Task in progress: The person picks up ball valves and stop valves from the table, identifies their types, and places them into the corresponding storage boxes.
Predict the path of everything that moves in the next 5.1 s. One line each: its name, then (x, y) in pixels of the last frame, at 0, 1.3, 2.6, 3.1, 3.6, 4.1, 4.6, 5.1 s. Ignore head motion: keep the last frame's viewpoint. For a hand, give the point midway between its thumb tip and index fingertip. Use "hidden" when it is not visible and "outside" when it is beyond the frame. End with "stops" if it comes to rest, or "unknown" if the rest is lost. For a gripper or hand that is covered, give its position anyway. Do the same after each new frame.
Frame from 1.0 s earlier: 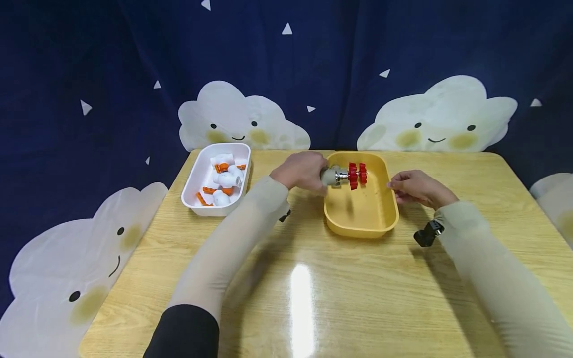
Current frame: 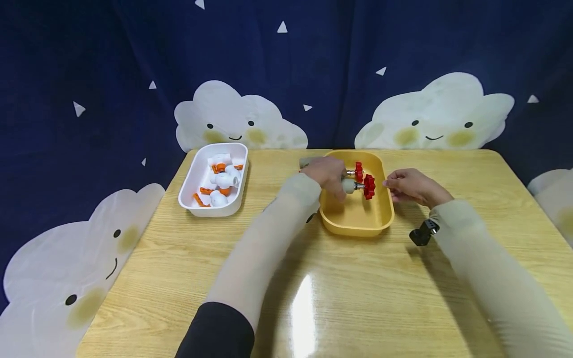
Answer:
grey stop valve with red handwheel: (354, 186) (350, 190) (352, 189) (349, 190) (350, 191) (349, 192) (349, 192) (344, 193)
left hand: (342, 191) (341, 196) (344, 196) (342, 193) (343, 187) (342, 191) (343, 196) (342, 174)

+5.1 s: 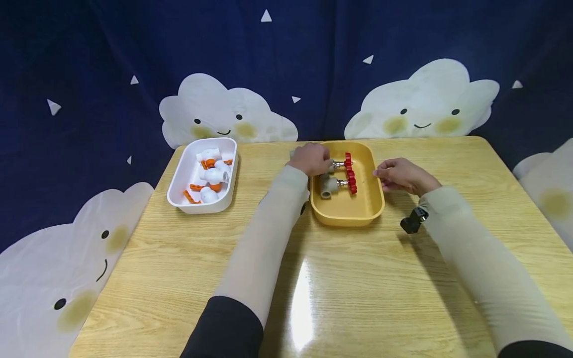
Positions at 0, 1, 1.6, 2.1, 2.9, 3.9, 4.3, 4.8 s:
grey stop valve with red handwheel: (293, 155) (293, 155) (301, 160) (300, 160) (296, 167) (296, 171) stops
left hand: (332, 165) (296, 157) (299, 155) (298, 164) (294, 155) (293, 170) (288, 173) (286, 177)

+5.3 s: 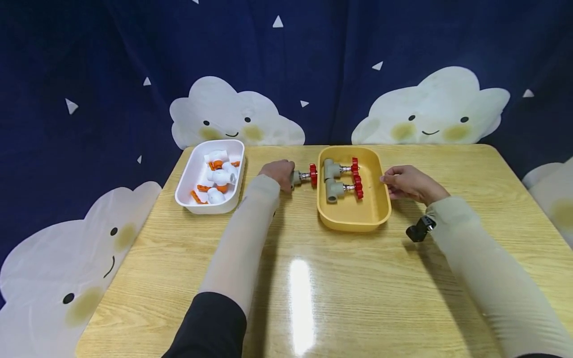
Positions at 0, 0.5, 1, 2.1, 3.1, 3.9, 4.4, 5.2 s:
grey stop valve with red handwheel: (300, 177) (300, 176) (301, 175) (293, 172) (295, 158) (334, 165) (343, 178) (361, 198)
left hand: (292, 181) (292, 183) (294, 184) (285, 179) (289, 170) (325, 171) (331, 186) (345, 202)

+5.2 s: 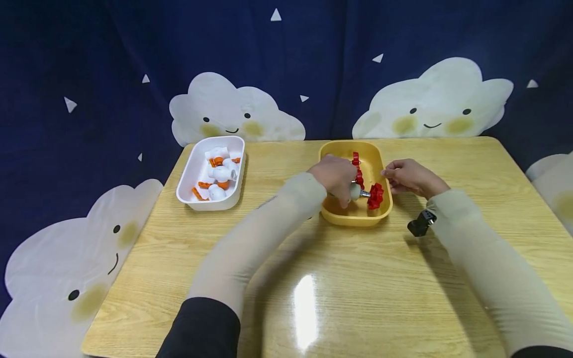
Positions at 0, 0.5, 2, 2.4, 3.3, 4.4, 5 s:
grey stop valve with red handwheel: (362, 193) (358, 198) (358, 204) (358, 204) (352, 207) (347, 199) (347, 199)
left hand: (346, 197) (346, 201) (341, 203) (342, 201) (340, 201) (341, 160) (310, 174)

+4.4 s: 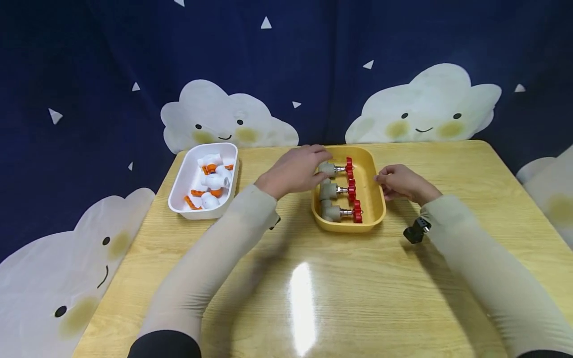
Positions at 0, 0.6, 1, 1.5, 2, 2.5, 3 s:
yellow plastic storage box: (348, 190) (348, 190) (348, 190) (350, 189) (361, 185) (379, 179) (395, 176)
left hand: (334, 167) (303, 181) (291, 194) (287, 196) (285, 197) unknown
right hand: (377, 180) (380, 190) (379, 192) (381, 191) (394, 187) (413, 182) (428, 179)

